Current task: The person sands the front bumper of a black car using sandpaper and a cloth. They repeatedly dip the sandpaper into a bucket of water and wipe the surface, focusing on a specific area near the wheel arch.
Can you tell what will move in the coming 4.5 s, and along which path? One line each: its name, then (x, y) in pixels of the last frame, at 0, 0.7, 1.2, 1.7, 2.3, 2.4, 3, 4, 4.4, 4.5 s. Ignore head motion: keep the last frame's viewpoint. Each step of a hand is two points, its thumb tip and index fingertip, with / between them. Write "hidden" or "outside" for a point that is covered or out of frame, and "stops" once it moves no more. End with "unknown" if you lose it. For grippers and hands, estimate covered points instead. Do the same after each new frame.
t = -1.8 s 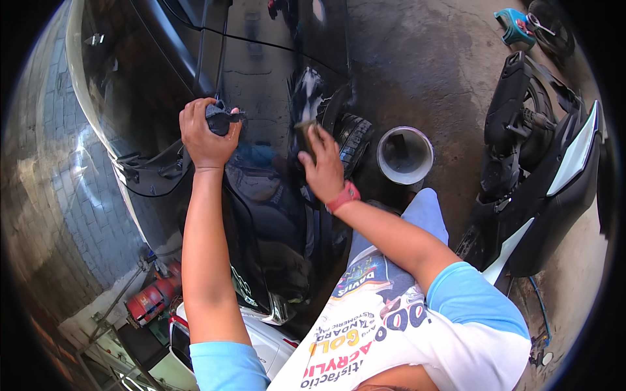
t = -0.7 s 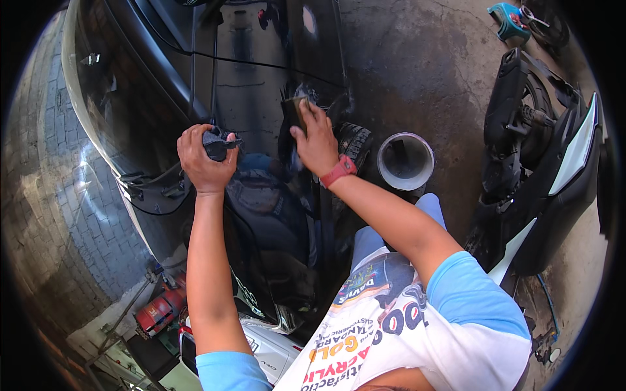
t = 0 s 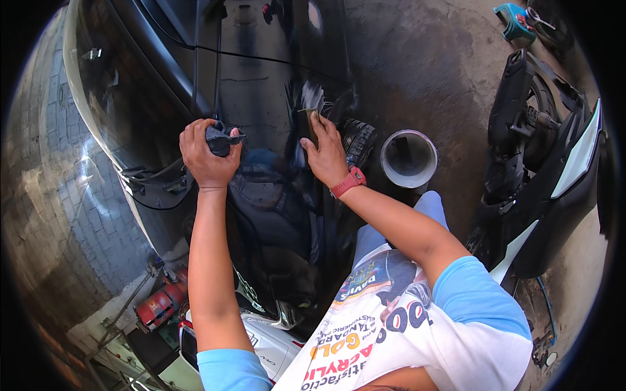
dark grey cloth: (221, 141) (221, 132) (231, 112) (233, 96) (235, 100) (235, 97) (225, 123) (307, 161) (146, 197) (135, 192)
small worn sandpaper piece: (312, 122) (306, 122) (299, 155) (299, 146) (300, 142) (314, 116) (359, 111) (516, 171) (505, 164) (495, 163)
left hand: (232, 129)/(214, 122) (234, 125)/(214, 117) (234, 122)/(216, 112) (236, 115)/(212, 101) (237, 115)/(211, 102) (238, 115)/(212, 102) (229, 119)/(218, 109) (307, 171)/(277, 168) (127, 226)/(112, 243) (122, 208)/(107, 229)
right hand: (305, 137)/(315, 112) (301, 141)/(310, 114) (301, 176)/(302, 150) (301, 167)/(303, 141) (297, 160)/(305, 130) (306, 131)/(317, 105) (346, 121)/(353, 97) (516, 162)/(515, 153) (505, 159)/(505, 149) (492, 162)/(494, 150)

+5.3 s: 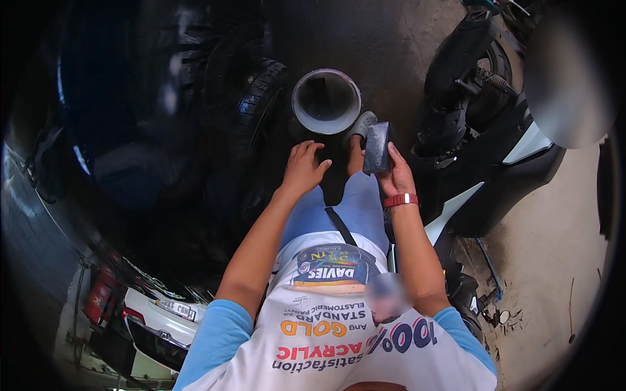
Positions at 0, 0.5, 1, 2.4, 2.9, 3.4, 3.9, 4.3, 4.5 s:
small worn sandpaper piece: (377, 148) (351, 142) (345, 133) (176, 67) (14, 203) (41, 181) hidden hidden hidden
translucent sanding block: (377, 148) (351, 141) (345, 131) (426, 112) (424, 125) (431, 112) (461, 50) (499, 35) (507, 17)
left hand: (327, 163)/(320, 144) (331, 122)/(320, 107) (319, 104)/(299, 88) (158, 94)/(138, 61) (20, 214)/(14, 216) (54, 213)/(32, 193) (277, 16)/outside (308, 133)/(292, 125) (307, 96)/(293, 94)
right hand: (390, 144)/(378, 140) (352, 141)/(352, 136) (345, 134)/(345, 128) (425, 117)/(423, 99) (423, 131)/(423, 111) (428, 116)/(428, 101) (470, 48)/(457, 42) (504, 29)/(496, 27) (514, 12)/(508, 9)

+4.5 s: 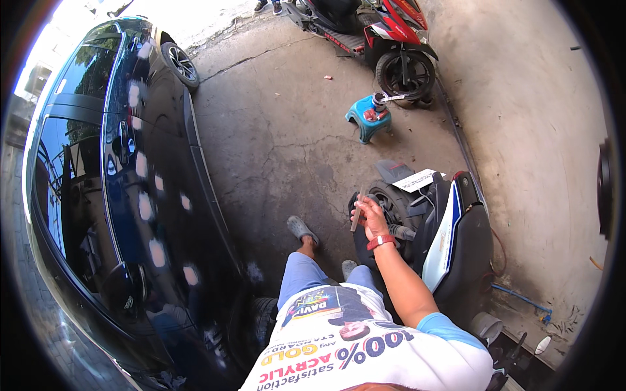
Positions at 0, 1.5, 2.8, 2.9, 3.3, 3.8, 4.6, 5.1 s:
translucent sanding block: (357, 213) (342, 17) outside outside outside outside outside (244, 15)
large yellow-backed sandpaper sheet: hidden outside outside outside outside outside outside (246, 9)
left hand: (283, 336)/(279, 333) (240, 82)/(239, 87) outside outside outside outside (253, 17)/(228, 25) (255, 37)/(240, 55)
right hand: (358, 203)/(357, 197) (334, 16)/(341, 20) outside outside outside outside (260, 1)/outside (250, 19)/(241, 22)

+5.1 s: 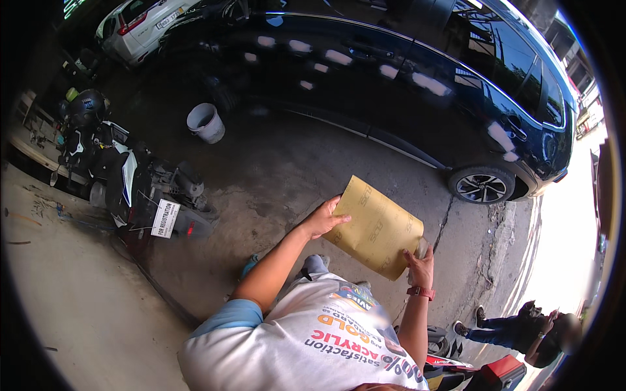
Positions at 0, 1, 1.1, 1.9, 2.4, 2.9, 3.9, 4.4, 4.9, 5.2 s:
translucent sanding block: (421, 251) (391, 226) (390, 222) (458, 194) (422, 239) (374, 255) (423, 235) stops
large yellow-backed sandpaper sheet: (377, 227) (366, 219) (372, 222) (368, 210) (383, 212) (385, 202) (395, 233) (400, 241) (400, 245) (400, 248)
left hand: (350, 219)/(348, 189) (355, 205)/(360, 192) (362, 207)/(370, 193) (340, 199)/(350, 196) (339, 206)/(363, 205) (358, 216)/(369, 205) (378, 225)/(381, 214) (380, 238)/(383, 224) (378, 216)/(382, 212) (379, 216)/(381, 216)
right hand: (404, 250)/(418, 242) (377, 230)/(389, 216) (375, 227)/(388, 215) (440, 191)/(454, 180) (417, 228)/(419, 224) (355, 278)/(367, 240) (413, 225)/(417, 216) (418, 223)/(419, 218) (416, 226)/(416, 221) (417, 227)/(418, 225)

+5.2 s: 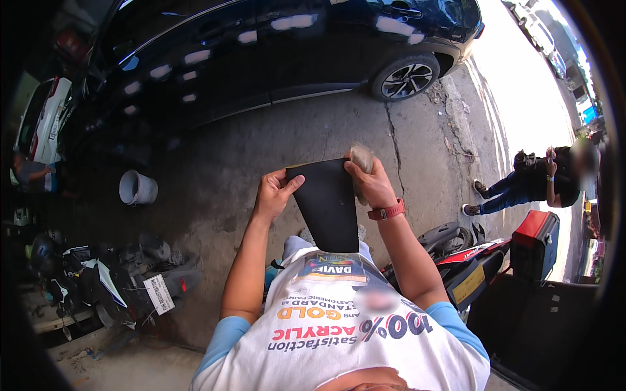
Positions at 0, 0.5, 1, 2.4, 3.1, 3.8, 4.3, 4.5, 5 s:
translucent sanding block: (362, 163) (359, 160) (366, 159) (399, 149) (375, 181) (345, 184) (358, 151) (349, 161) (355, 155)
large yellow-backed sandpaper sheet: (327, 201) (325, 195) (324, 198) (353, 181) (346, 177) (312, 191) (324, 194) (331, 204) (334, 219)
left hand: (301, 176)/(304, 174) (286, 167)/(294, 175) (295, 176)/(304, 183) (324, 211)/(330, 220) (320, 207)/(320, 209) (291, 175)/(297, 150) (318, 163)/(314, 162) (334, 166)/(329, 166) (347, 160)/(346, 163)
right hand: (346, 161)/(347, 158) (341, 164)/(345, 159) (348, 159)/(351, 156) (386, 143)/(389, 136) (372, 153)/(361, 148) (333, 191)/(332, 179) (355, 156)/(360, 137) (344, 169)/(349, 153) (353, 171)/(354, 146)

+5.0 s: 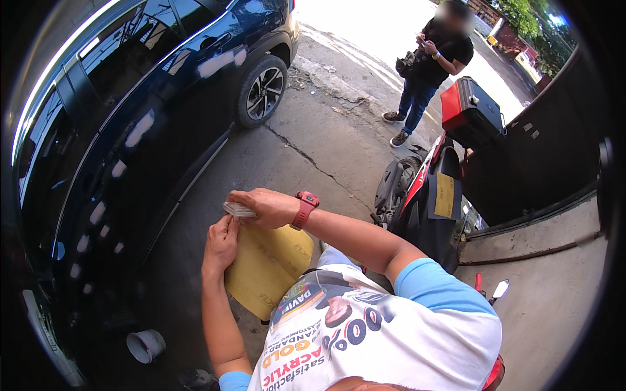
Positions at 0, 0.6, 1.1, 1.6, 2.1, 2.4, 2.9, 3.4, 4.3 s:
translucent sanding block: (239, 209) (273, 186) (310, 152) (318, 149) (327, 161) (347, 154) (387, 178) (420, 172) (459, 199)
large yellow-backed sandpaper sheet: (267, 266) (278, 199) (342, 140) (319, 190) (319, 221) (324, 214) (347, 219) (383, 196) (409, 171)
left hand: (238, 216)/(241, 217) (272, 198)/(267, 201) (295, 163)/(288, 166) (312, 154)/(303, 158) (315, 168)/(319, 174) (311, 171)/(317, 178) (325, 190)/(317, 188) (366, 161)/(352, 149) (404, 172)/(397, 139)
right hand: (247, 221)/(232, 203) (283, 199)/(262, 173) (317, 158)/(310, 139) (328, 158)/(319, 145) (326, 172)/(317, 149) (340, 164)/(339, 147) (378, 183)/(372, 168) (411, 175)/(405, 166) (451, 194)/(447, 190)

